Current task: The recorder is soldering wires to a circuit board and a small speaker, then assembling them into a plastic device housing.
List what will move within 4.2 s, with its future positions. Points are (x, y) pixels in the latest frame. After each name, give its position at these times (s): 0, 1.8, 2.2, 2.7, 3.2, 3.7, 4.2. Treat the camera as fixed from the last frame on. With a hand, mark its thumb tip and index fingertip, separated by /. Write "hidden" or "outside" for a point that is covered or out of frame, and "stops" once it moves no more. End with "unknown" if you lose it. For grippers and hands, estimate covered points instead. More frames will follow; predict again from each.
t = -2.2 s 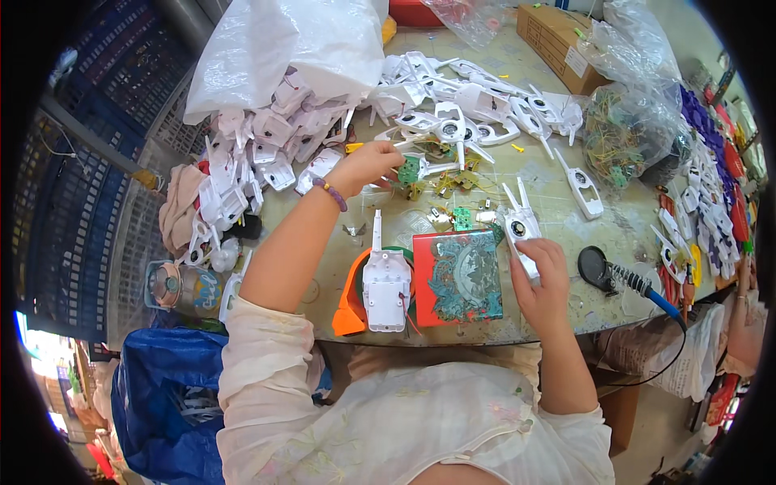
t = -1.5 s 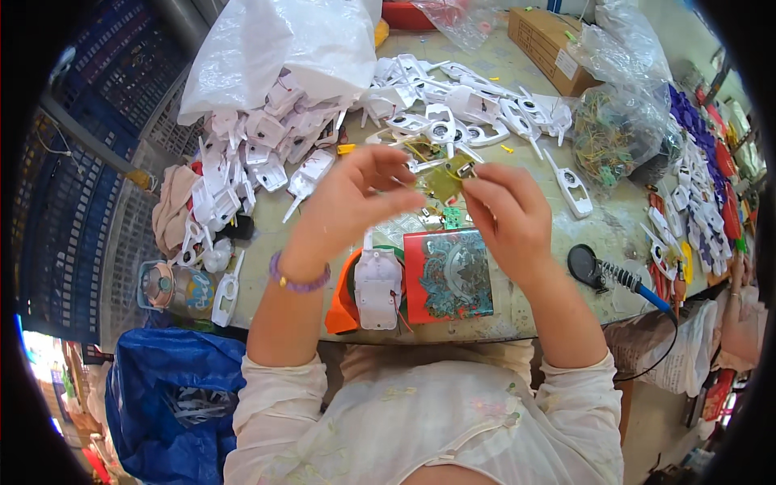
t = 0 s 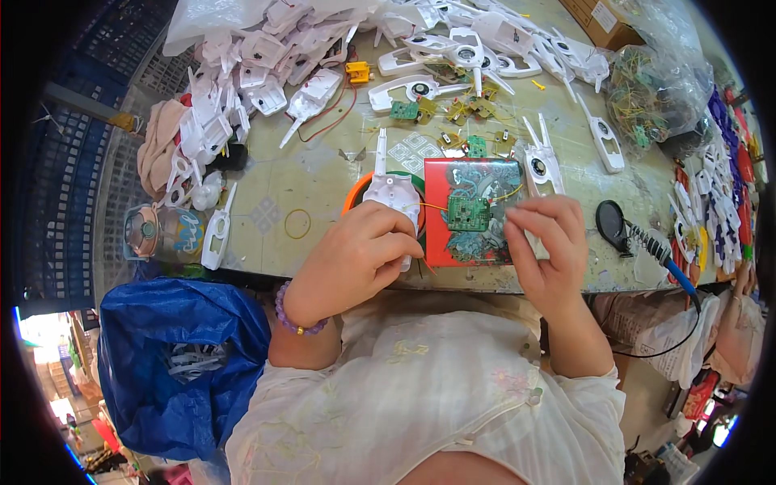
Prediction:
blue and black soldering iron: (666, 259) (666, 259) (666, 259) (666, 259) (666, 259) (666, 259) (699, 304)
left hand: (401, 261)/(411, 253) (434, 243)/(434, 232) (445, 236)/(448, 226) (443, 240)/(448, 229) (441, 242)/(444, 231) (440, 234)/(445, 227) (446, 242)/(450, 234)
right hand: (508, 228)/(511, 213) (475, 234)/(487, 201) (486, 220)/(486, 177) (479, 238)/(483, 224) (475, 237)/(480, 220) (651, 282)/(655, 282) (709, 318)/(711, 315)

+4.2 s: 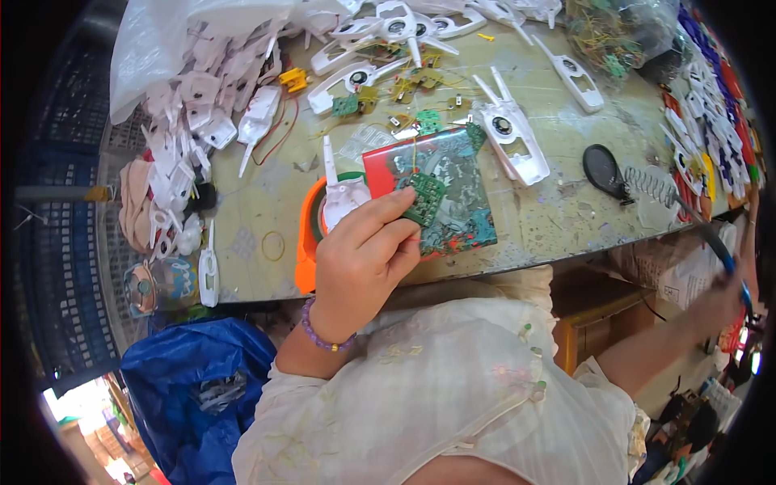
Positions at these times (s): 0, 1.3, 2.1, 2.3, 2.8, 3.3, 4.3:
blue and black soldering iron: (715, 242) (524, 274) (522, 287) (547, 265) (423, 140) stops
right hand: (729, 257)/(730, 253) (589, 338)/(575, 296) (571, 350)/(565, 317) (575, 327)/(581, 294) (438, 199)/(430, 174) (435, 203)/(428, 170) (434, 196)/(426, 168)

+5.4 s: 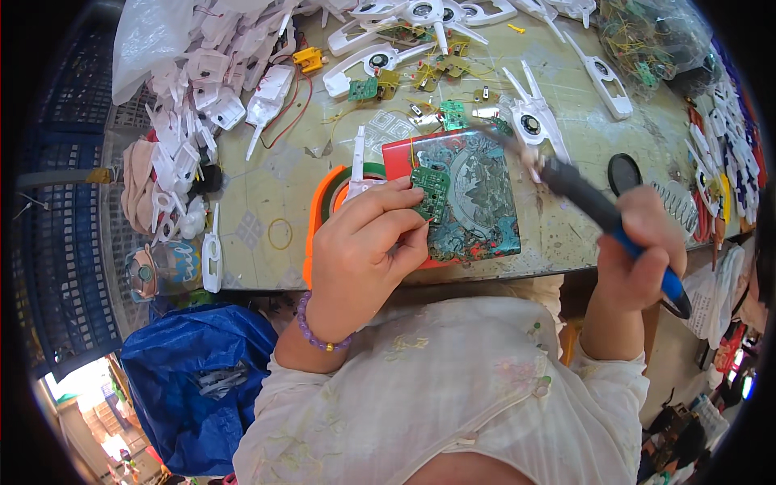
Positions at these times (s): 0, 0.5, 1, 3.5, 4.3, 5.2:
green circuit board with yellow wires: hidden hidden hidden (410, 193) (430, 190) (327, 209)
blue and black soldering iron: (590, 202) (562, 260) (557, 262) (728, 288) (695, 230) (695, 230)
white back housing with battery wires: (364, 192) (364, 192) (364, 192) (364, 192) hidden (374, 236)
right hand: (647, 273)/(616, 219) (620, 296)/(593, 274) (614, 297)/(592, 276) (721, 298)/(723, 300) (628, 246)/(641, 237) (396, 221)/(392, 209)

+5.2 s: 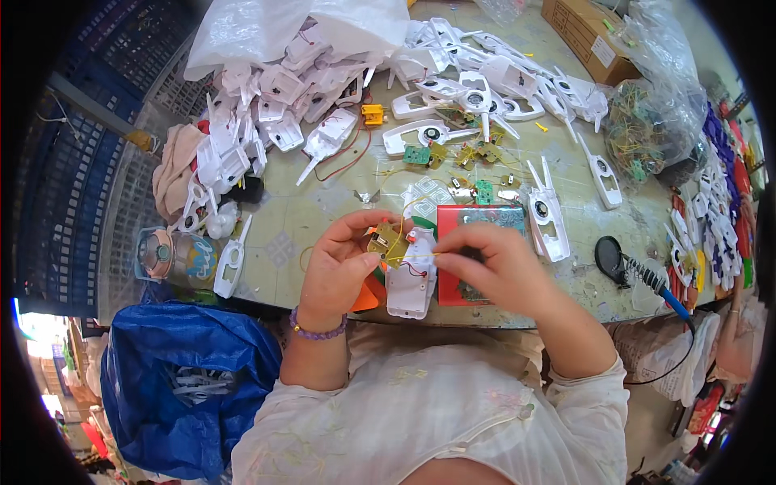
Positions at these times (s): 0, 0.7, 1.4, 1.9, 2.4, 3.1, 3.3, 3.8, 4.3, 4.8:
green circuit board with yellow wires: (388, 244) (423, 235) hidden hidden hidden hidden hidden hidden hidden hidden
blue and black soldering iron: (661, 287) (661, 287) (661, 287) (661, 287) (661, 287) (661, 287) (661, 287) (661, 287) (661, 287) (681, 306)
white front housing with speaker: (546, 216) (546, 216) (546, 216) (546, 216) (546, 216) (546, 216) (546, 216) (525, 231) (485, 262) (485, 262)
left hand: (374, 261)/(386, 212) (397, 265)/(403, 214) (419, 257)/(427, 248) (414, 248)/(415, 231) (415, 238)/(410, 228) (424, 259)/(431, 243) (427, 259)/(432, 247) (442, 265)/(444, 256) (454, 270)/(456, 262) (461, 263)/(461, 262)
right hand: (440, 265)/(436, 256) (443, 274)/(426, 250) (479, 217)/(482, 195) (449, 219)/(452, 209) (452, 233)/(456, 227) (448, 256)/(446, 250) (501, 245)/(507, 233) (530, 295)/(539, 291) (618, 317)/(625, 314) (695, 314)/(696, 310)

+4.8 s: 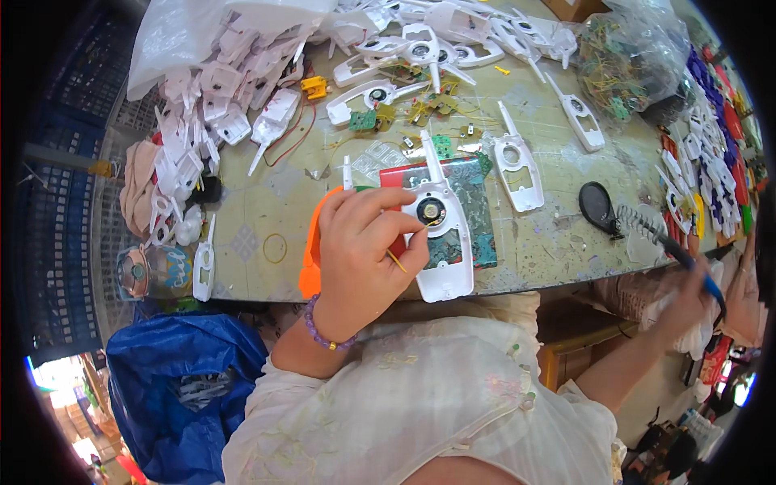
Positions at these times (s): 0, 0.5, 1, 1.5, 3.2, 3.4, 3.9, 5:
blue and black soldering iron: (683, 257) (574, 298) (519, 278) (516, 272) (581, 251) (582, 254) (565, 258) (522, 269)
left hand: (414, 230)/(411, 229) (418, 231)/(412, 235) (422, 236)/(414, 240) (421, 239)/(416, 240) (367, 243)/(372, 227) (395, 239)/(394, 225) (412, 234)/(409, 235) (413, 246)/(410, 247)
right hand: (698, 266)/(699, 262) (623, 347)/(616, 324) (565, 329)/(567, 300) (553, 314)/(564, 294) (619, 303)/(619, 270) (617, 303)/(619, 272) (597, 308)/(604, 276) (559, 327)/(565, 298)

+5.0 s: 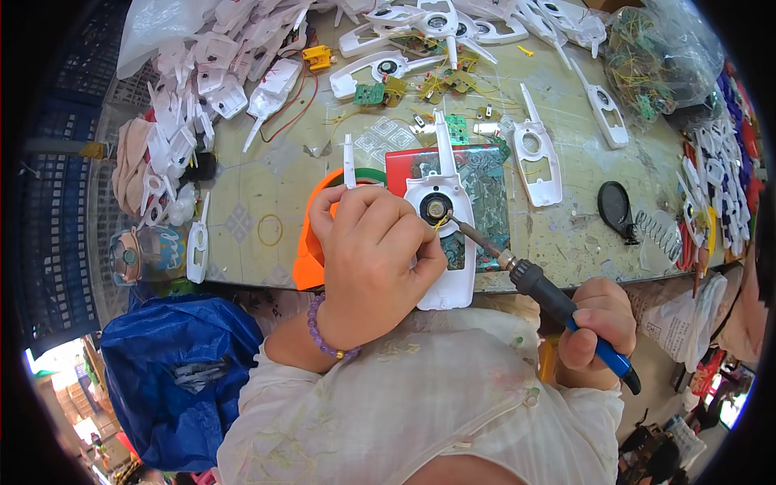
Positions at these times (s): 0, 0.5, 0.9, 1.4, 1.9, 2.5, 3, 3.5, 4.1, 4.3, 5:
blue and black soldering iron: (547, 295) (542, 297) (596, 291) (712, 327) (680, 259) (702, 285) (583, 309) (545, 304) (542, 301) (540, 301) (597, 294)
left hand: (420, 240)/(417, 243) (425, 241)/(425, 239) (423, 239)/(420, 242) (408, 233)/(409, 232) (417, 226)/(416, 226) (420, 231)/(418, 232) stops
right hand: (572, 348)/(581, 315) (541, 336)/(569, 313) (613, 352)/(627, 317) (726, 345)/(721, 346) (684, 250)/(680, 251) (711, 300)/(718, 299) (611, 366)/(616, 336) (561, 353)/(578, 328) (545, 343)/(566, 325) (540, 335)/(564, 318) (613, 360)/(632, 327)

